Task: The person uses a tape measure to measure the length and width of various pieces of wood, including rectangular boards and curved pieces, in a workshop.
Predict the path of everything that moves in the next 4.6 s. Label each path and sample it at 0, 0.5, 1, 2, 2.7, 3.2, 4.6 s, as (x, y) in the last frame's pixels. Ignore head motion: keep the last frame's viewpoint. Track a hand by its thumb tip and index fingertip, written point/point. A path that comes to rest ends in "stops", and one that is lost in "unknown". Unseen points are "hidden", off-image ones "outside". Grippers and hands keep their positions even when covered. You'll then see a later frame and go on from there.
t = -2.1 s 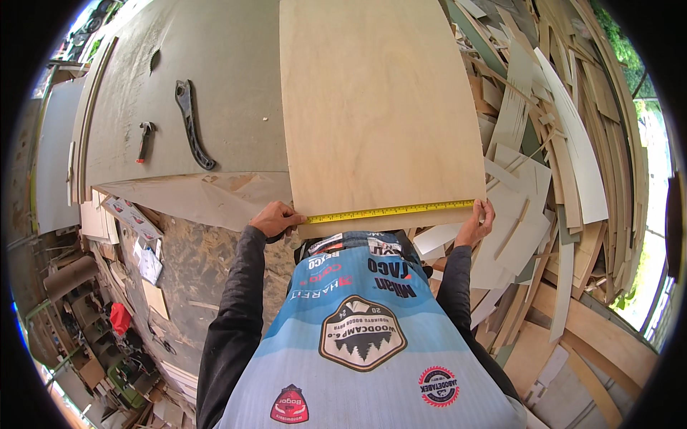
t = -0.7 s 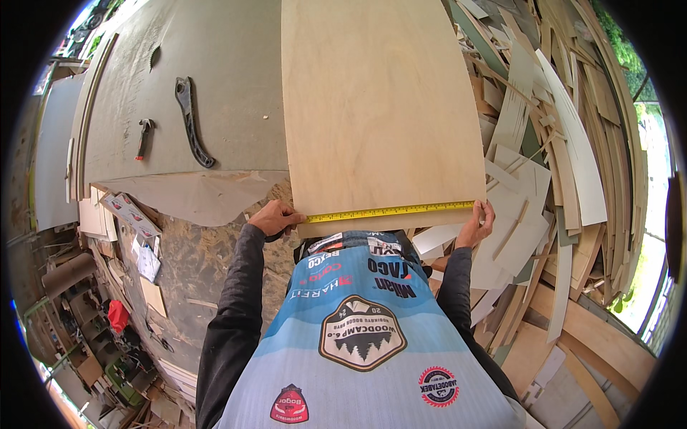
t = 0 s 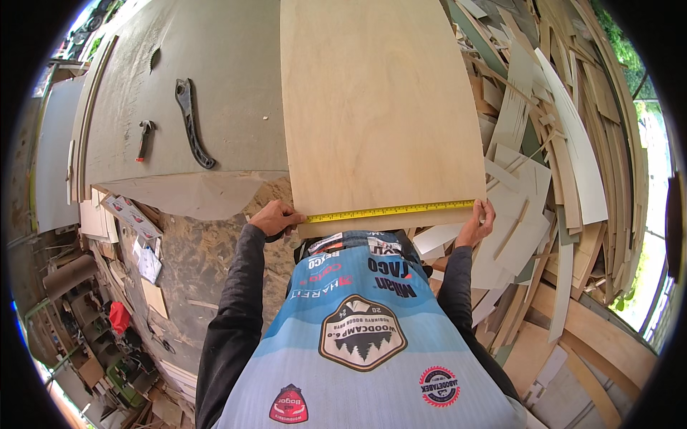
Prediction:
tape measure with yellow blade: (383, 211) (382, 211) (384, 210) (387, 204) (393, 199) (391, 202) (216, 302)
left hand: (304, 217)/(294, 227) (304, 217)/(295, 227) (305, 216)/(295, 227) (312, 212)/(304, 217) (317, 207)/(308, 216) (315, 211)/(307, 217) (198, 287)/(210, 286)
right hand: (478, 203)/(479, 201) (478, 203)/(479, 201) (477, 203)/(479, 201) (482, 197)/(484, 196) (486, 189)/(488, 189) (484, 191)/(486, 191) (204, 263)/(209, 257)

